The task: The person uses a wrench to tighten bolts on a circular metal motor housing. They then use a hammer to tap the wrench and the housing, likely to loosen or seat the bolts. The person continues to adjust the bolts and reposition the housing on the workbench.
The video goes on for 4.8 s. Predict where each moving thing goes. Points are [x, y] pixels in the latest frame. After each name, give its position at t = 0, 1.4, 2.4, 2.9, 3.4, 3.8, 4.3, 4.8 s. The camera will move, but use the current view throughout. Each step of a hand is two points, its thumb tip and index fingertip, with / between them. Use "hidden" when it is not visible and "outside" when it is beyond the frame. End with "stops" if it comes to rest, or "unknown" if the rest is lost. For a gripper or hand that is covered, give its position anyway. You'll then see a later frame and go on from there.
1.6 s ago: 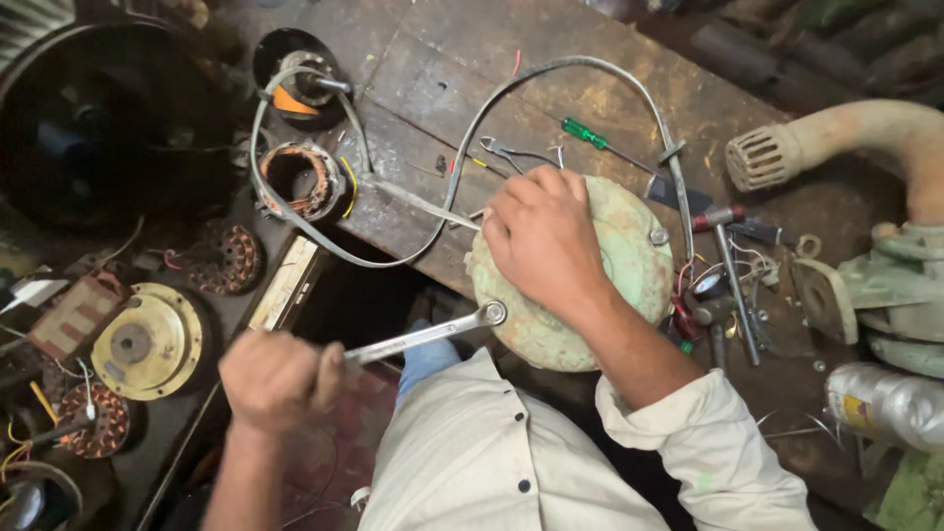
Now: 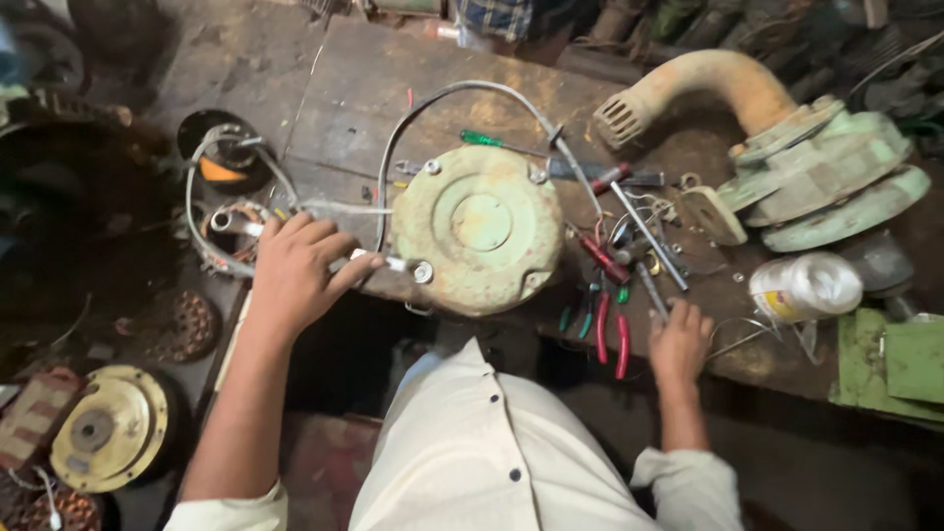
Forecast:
silver ring wrench: [325, 246] [276, 241] [279, 243] [278, 242] [274, 243] [273, 244] [269, 253] [270, 267]
metal hammer: [649, 285] [564, 339] [622, 58] [512, 112] [713, 330] [545, 303] [608, 309] [685, 302]
left hand: [379, 262]/[351, 250] [339, 263]/[327, 251] [338, 259]/[329, 243] [339, 259]/[328, 245] [336, 262]/[327, 244] [338, 261]/[327, 246] [337, 264]/[324, 249] [326, 266]/[317, 257]
right hand: [650, 314]/[668, 306] [552, 395]/[583, 387] [553, 169]/[587, 172] [498, 188]/[538, 172] [644, 389]/[691, 366] [562, 380]/[586, 371] [597, 366]/[616, 365] [686, 339]/[708, 334]

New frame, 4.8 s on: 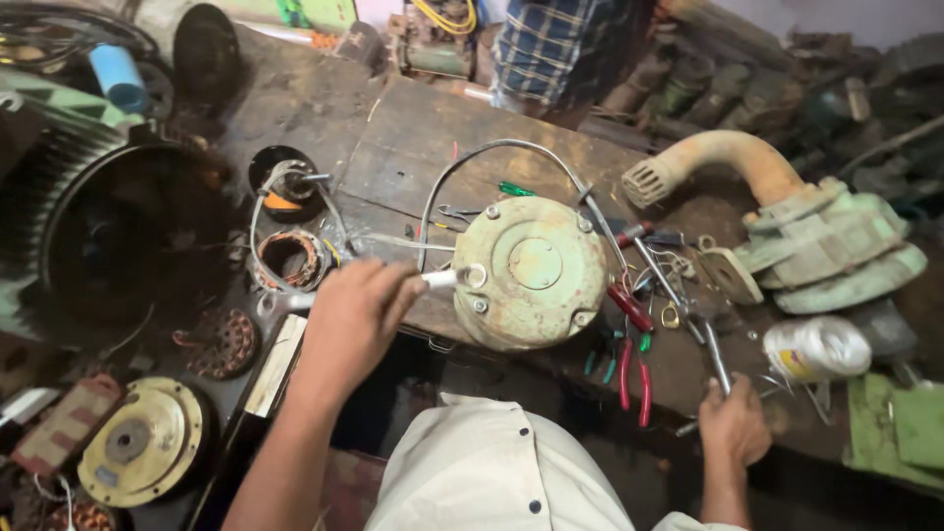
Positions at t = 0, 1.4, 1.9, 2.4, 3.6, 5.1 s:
silver ring wrench: [372, 291] [394, 322] [402, 283] [429, 365] [401, 275] [397, 346]
left hand: [420, 292]/[409, 284] [440, 316]/[426, 314] [431, 302]/[441, 289] [448, 343]/[438, 363] [432, 285]/[428, 280] [452, 327]/[444, 329]
right hand: [712, 382]/[733, 377] [701, 346]/[719, 327] [691, 358]/[706, 341] [689, 385]/[701, 370] [656, 389]/[665, 376] [640, 404]/[647, 391]

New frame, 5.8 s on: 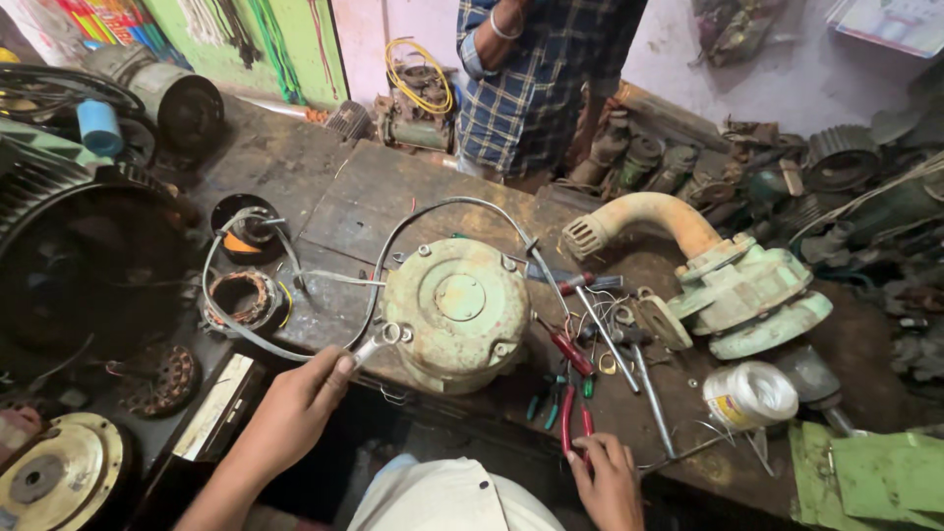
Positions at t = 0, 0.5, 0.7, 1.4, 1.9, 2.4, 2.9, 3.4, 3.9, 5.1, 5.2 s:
silver ring wrench: [327, 383] [381, 446] [400, 438] [388, 431] [380, 435] [312, 412] [297, 302] [287, 301] [483, 326] [582, 282] [585, 296]
round pale green motor housing: [456, 313] [456, 313] [456, 313] [456, 313] [457, 313] [456, 308] [441, 305] [408, 294] [407, 288] [427, 308] [429, 302]
left hand: [352, 365]/[347, 381] [398, 376]/[401, 399] [403, 370]/[407, 395] [374, 463]/[385, 462] [372, 510]/[353, 512] [189, 431]/[232, 419] [201, 242]/[234, 254] [254, 270]/[256, 288] [390, 359]/[404, 355] [462, 384]/[466, 335] [461, 379]/[465, 332]
right hand: [573, 460]/[578, 446] [573, 468]/[578, 452] [569, 467]/[575, 451] [499, 362]/[508, 331] [377, 282]/[405, 268] [385, 272]/[399, 267] [378, 266]/[390, 267] [386, 251]/[386, 240] [484, 328]/[460, 314] [561, 274]/[582, 278] [557, 292]/[576, 295]

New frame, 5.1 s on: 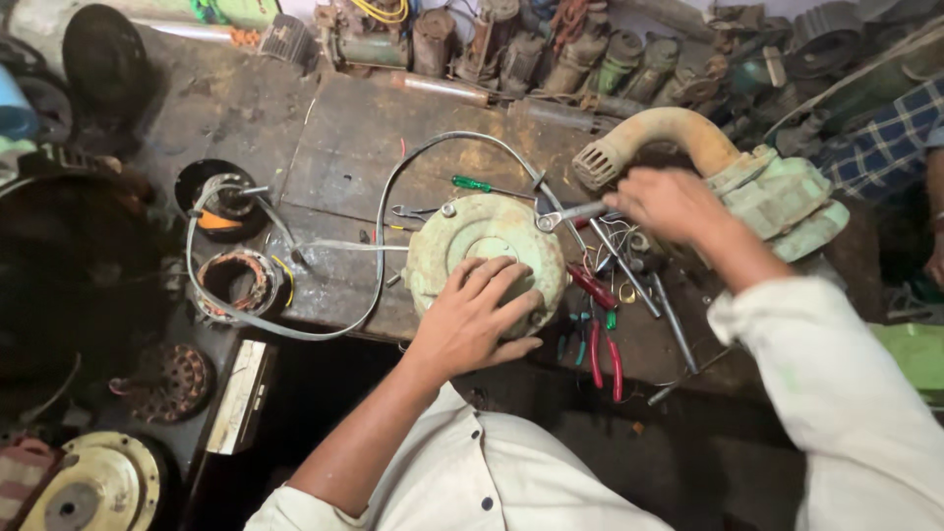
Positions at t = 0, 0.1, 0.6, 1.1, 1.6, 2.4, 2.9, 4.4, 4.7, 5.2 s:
silver ring wrench: [627, 204] [632, 219] [636, 203] [564, 146] [577, 156] [632, 243] [618, 221] [594, 163] [596, 162] [603, 184]
round pale green motor housing: [484, 265] [483, 257] [466, 248] [459, 250] [462, 247] [460, 246] [458, 248] [464, 240] [462, 227] [470, 245]
left hand: [537, 341]/[535, 290] [534, 335]/[532, 287] [515, 326]/[517, 281] [507, 325]/[510, 280] [504, 331]/[511, 280] [498, 326]/[509, 286] [502, 330]/[510, 287] [507, 322]/[510, 280] [502, 325]/[507, 286] [499, 336]/[506, 293]
right hand: [606, 198]/[623, 198] [603, 219]/[619, 217] [606, 197]/[619, 207] [549, 173]/[561, 155] [580, 164]/[586, 130] [605, 239]/[635, 242] [600, 211]/[610, 221] [581, 191]/[596, 153] [582, 200]/[597, 170] [583, 172]/[599, 187]

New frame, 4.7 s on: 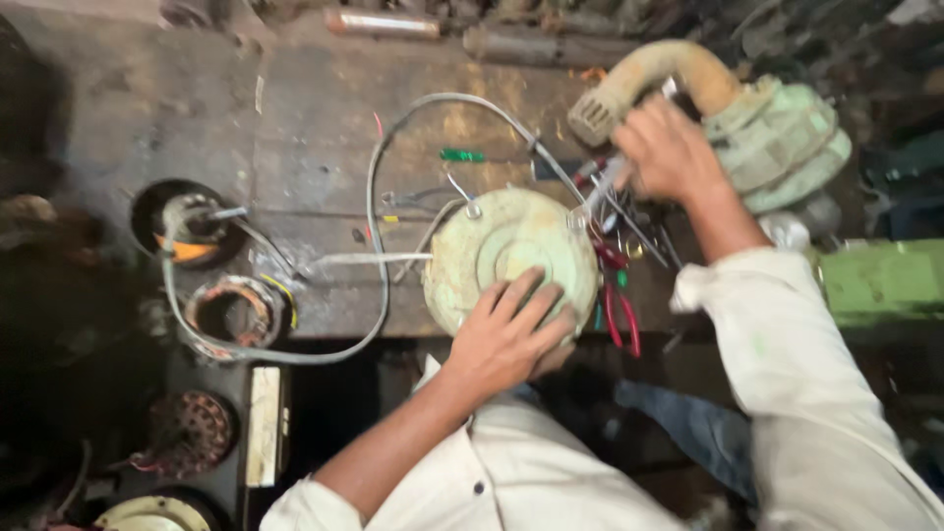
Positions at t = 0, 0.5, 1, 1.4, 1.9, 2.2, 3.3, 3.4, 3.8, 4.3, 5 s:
silver ring wrench: [624, 156] [632, 179] [571, 109] [646, 172] [632, 369] [615, 394] [647, 395] [645, 392] [651, 386] [638, 385] [651, 397]
metal hammer: [668, 254] [668, 254] [668, 254] [668, 254] [668, 254] [668, 254] [668, 254] [668, 254] [668, 254] [668, 254] [691, 259]
round pale green motor housing: [510, 265] [524, 284] [563, 270] [591, 289] [558, 291] [546, 289] [569, 307] [567, 306] [564, 283] [561, 281] [569, 284]
left hand: [571, 362]/[574, 325] [569, 373]/[574, 332] [635, 316]/[640, 293] [605, 367]/[598, 360] [501, 373]/[493, 363] [493, 378]/[487, 363] [738, 459]/[717, 434] [741, 452]/[716, 431] [751, 451]/[720, 432] [732, 451]/[718, 431] [725, 448]/[718, 433]
right hand: [612, 198]/[627, 166] [611, 169]/[628, 182] [551, 121]/[569, 115] [641, 167]/[635, 167] [616, 365]/[621, 361] [598, 380]/[604, 381] [655, 277]/[652, 243] [610, 262]/[612, 225] [616, 227]/[613, 203] [614, 228]/[615, 206] [700, 288]/[717, 266]

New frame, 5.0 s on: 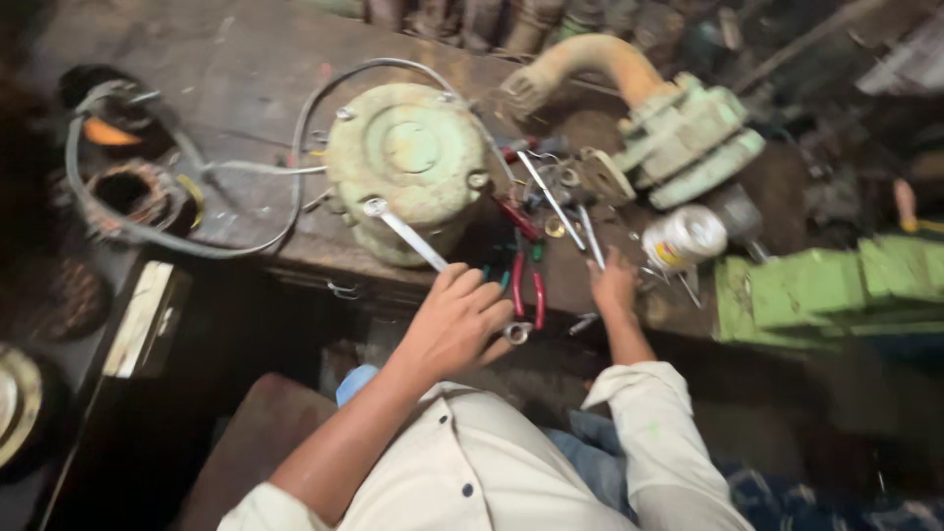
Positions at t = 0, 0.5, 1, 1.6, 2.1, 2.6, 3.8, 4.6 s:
metal hammer: [588, 232] [794, 207] [539, 169] [519, 132] [413, 155] outside [576, 233] hidden
left hand: [514, 342]/[504, 319] [527, 321]/[501, 322] [529, 322]/[499, 322] [523, 319]/[494, 320] [522, 316]/[495, 314] [522, 320]/[493, 324] [531, 352]/[503, 326] [524, 351]/[505, 331]
right hand: [590, 259]/[610, 241] [782, 217]/[785, 207] [591, 223]/[596, 190] [567, 195]/[579, 169] [465, 188]/[476, 164] [657, 57]/[679, 27] [585, 265]/[599, 248] [510, 134]/[482, 133]

